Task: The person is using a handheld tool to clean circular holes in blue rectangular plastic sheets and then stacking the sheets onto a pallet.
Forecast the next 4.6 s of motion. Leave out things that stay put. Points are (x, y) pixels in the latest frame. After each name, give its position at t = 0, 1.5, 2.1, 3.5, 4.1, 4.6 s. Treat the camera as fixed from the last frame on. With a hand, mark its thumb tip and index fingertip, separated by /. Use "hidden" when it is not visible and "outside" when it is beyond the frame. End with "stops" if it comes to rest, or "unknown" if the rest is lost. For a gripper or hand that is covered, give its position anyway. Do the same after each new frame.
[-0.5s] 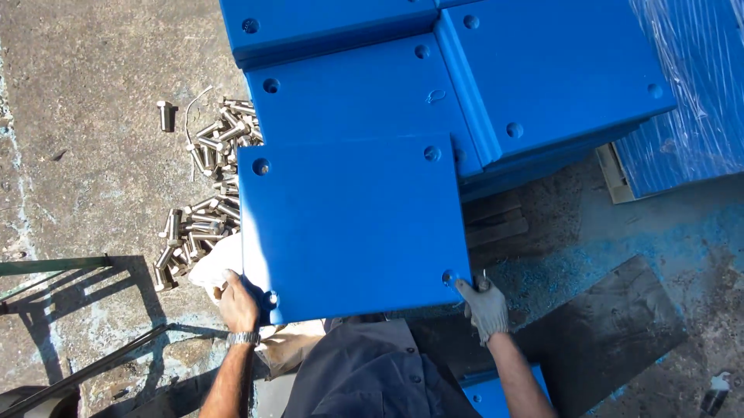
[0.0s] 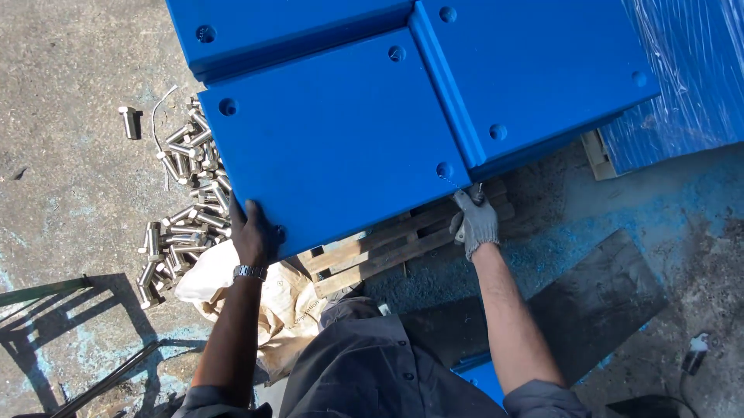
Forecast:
small handheld deburring tool: (478, 193) outside (534, 402) (535, 363) (528, 357) (537, 361)
left hand: (248, 200)/(235, 188) outside (511, 390)/(505, 389) (543, 354)/(536, 353) (544, 357)/(537, 357) (515, 370)/(523, 358)
right hand: (457, 194)/(458, 192) outside (532, 401)/(532, 399) (535, 362)/(537, 367) (525, 357)/(526, 358) (537, 362)/(538, 366)

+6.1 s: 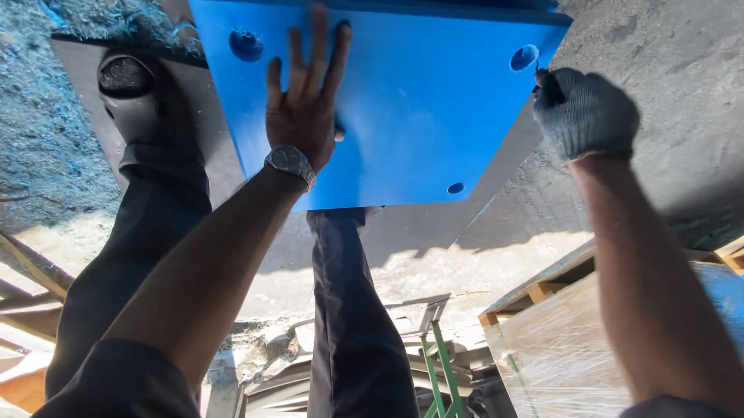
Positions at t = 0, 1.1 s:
small handheld deburring tool: (543, 80) (509, 66)
left hand: (334, 125)/(344, 47) (363, 140)/(388, 20)
right hand: (554, 83)/(556, 86) (511, 62)/(501, 85)

